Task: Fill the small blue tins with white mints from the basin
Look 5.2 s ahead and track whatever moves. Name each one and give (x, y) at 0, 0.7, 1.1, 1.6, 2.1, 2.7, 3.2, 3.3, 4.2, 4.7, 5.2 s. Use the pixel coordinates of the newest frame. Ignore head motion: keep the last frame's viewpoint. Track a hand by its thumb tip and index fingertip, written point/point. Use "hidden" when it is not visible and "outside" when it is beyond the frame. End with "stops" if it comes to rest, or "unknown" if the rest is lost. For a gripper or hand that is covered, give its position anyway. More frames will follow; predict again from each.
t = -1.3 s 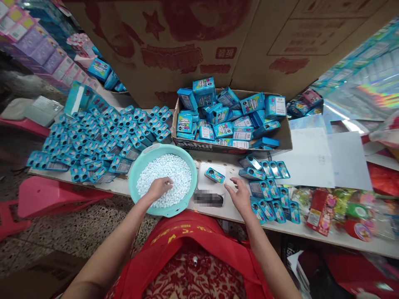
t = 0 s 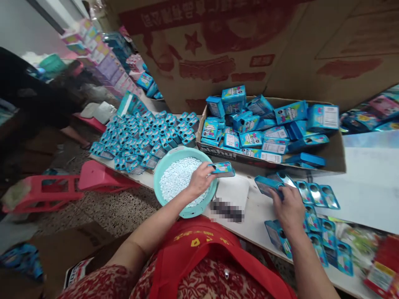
small blue tin: (223, 169) (147, 169) stops
small blue tin: (268, 185) (237, 186) (237, 186) (237, 186) (237, 186) (237, 186) (237, 186) (237, 186) (235, 178) (145, 177) (148, 167)
small blue tin: (284, 179) (278, 179) (272, 181) (260, 194) (257, 193) (265, 195) (265, 196) (266, 196) (261, 195) (237, 190) (238, 188)
left hand: (214, 174)/(214, 175) (146, 177)/(143, 171) (176, 176)/(177, 173) (190, 189)/(193, 190) (195, 177)/(194, 178) (233, 179)/(237, 183) (225, 171)/(229, 172) (215, 170)/(217, 171) (231, 182)/(233, 173) (147, 180)/(141, 175) (153, 171)/(149, 164)
right hand: (267, 188)/(271, 189) (272, 180)/(279, 176) (273, 181)/(273, 181) (258, 191)/(263, 192) (252, 191)/(255, 189) (269, 200)/(270, 200) (274, 200)/(276, 200) (272, 198)/(276, 196) (254, 195)/(262, 191) (245, 192)/(253, 186) (255, 199)/(260, 196)

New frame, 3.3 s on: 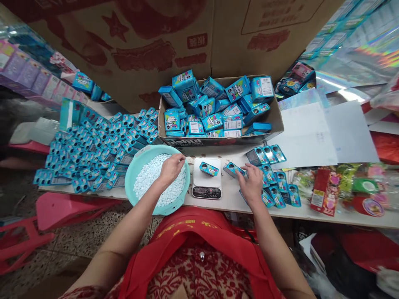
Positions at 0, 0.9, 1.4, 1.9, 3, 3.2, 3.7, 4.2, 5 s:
small blue tin: (209, 169) (204, 162) (115, 191) (114, 180) (119, 181) stops
small blue tin: (234, 170) (230, 170) (209, 173) (210, 171) (210, 171) (210, 171) (210, 171) (210, 171) (114, 159)
left hand: (183, 161)/(186, 162) (200, 168)/(200, 159) (117, 193)/(109, 190) (121, 182)/(114, 176) (192, 171)/(195, 172) (203, 168)/(208, 169) (201, 162)/(206, 161) (197, 165)/(199, 164) (116, 166)/(116, 170)
right hand: (237, 171)/(241, 168) (222, 173)/(230, 167) (215, 173)/(221, 165) (224, 176)/(229, 172) (232, 179)/(234, 176) (242, 183)/(243, 180) (254, 187)/(256, 184) (246, 188)/(248, 185) (221, 189)/(226, 186)

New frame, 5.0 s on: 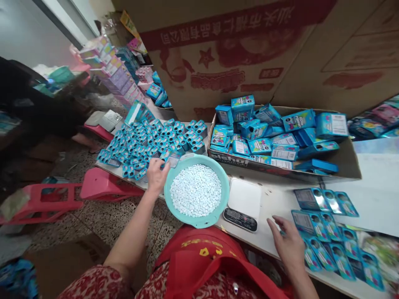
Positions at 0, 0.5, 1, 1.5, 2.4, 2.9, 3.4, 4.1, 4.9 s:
small blue tin: (310, 255) (310, 255) (299, 239) (256, 198) (274, 202) stops
teal basin of white mints: (196, 190) (196, 190) (196, 190) (196, 190) (196, 190) (196, 190) (197, 186) (208, 188) (208, 188)
small white digital scale: (243, 204) (243, 204) (243, 204) (243, 204) (244, 202) (264, 206) stops
left hand: (170, 163)/(168, 166) (168, 165)/(166, 164) (212, 194)/(208, 186) (212, 194)/(207, 192) (240, 178)/(242, 179) (256, 182)/(260, 181) (228, 199)/(220, 193) (238, 196)/(233, 192) (215, 174)/(214, 181)
right hand: (270, 220)/(272, 218) (265, 217)/(266, 217) (297, 243)/(301, 244) (253, 200)/(256, 195) (261, 226)/(247, 224) (282, 233)/(267, 231) (273, 244)/(269, 246) (267, 247)/(264, 248) (266, 250)/(264, 250)

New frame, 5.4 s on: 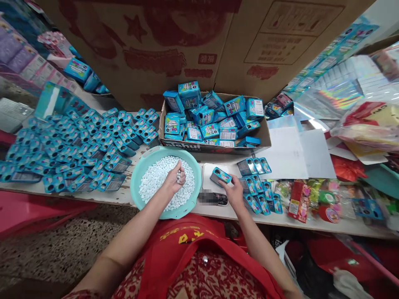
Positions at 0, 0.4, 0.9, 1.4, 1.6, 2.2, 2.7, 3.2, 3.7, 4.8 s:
small blue tin: (221, 177) (197, 181) (189, 183) (222, 179) stops
left hand: (182, 158)/(182, 169) (184, 153)/(188, 167) (174, 154)/(178, 163) (178, 172)/(177, 177) (178, 171)/(177, 175) (184, 170)/(181, 174) (198, 167)/(199, 170) (181, 182)/(180, 182) (198, 174)/(197, 176) (199, 165)/(199, 166)
right hand: (220, 180)/(226, 175) (194, 185)/(198, 177) (185, 186)/(191, 179) (221, 181)/(227, 178) (222, 184)/(229, 178) (228, 207)/(230, 207) (230, 207)/(232, 207) (231, 206)/(233, 205) (230, 207)/(231, 206) (236, 209)/(237, 208)

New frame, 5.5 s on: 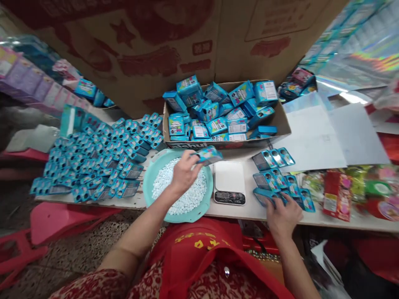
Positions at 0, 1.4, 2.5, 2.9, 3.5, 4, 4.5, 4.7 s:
small blue tin: (208, 155) (144, 158) stops
small blue tin: (264, 197) (236, 179) (194, 187) (205, 184) (234, 178) stops
small blue tin: (286, 199) (286, 199) (286, 199) (286, 199) (286, 199) (262, 184) (262, 195) (270, 201)
left hand: (199, 163)/(198, 163) (189, 173)/(187, 177) (179, 162)/(180, 170) (176, 159)/(180, 165) (187, 177)/(187, 174) (188, 175)/(188, 174) (194, 171)/(195, 170) (198, 175)/(199, 175)
right hand: (266, 197)/(269, 200) (238, 183)/(244, 176) (189, 191)/(192, 183) (200, 189)/(205, 180) (245, 179)/(253, 173) (264, 187)/(265, 188) (262, 194)/(268, 192) (240, 186)/(251, 178)

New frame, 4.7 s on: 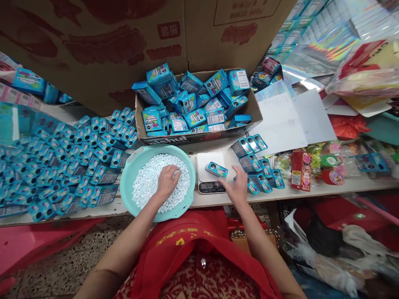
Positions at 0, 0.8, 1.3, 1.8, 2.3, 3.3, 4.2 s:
small blue tin: (216, 169) (184, 174) (210, 172) (217, 171) (215, 170) (212, 165) (215, 169)
left hand: (180, 171)/(182, 171) (161, 160)/(169, 163) (167, 166)/(168, 163) (172, 171)/(173, 168) (177, 169)/(178, 167) (182, 151)/(190, 151) (179, 166)/(181, 162)
right hand: (221, 177)/(231, 168) (181, 179)/(183, 171) (206, 177)/(214, 169) (216, 179)/(227, 169) (226, 190)/(228, 187) (208, 170)/(212, 162) (212, 175)/(219, 168)

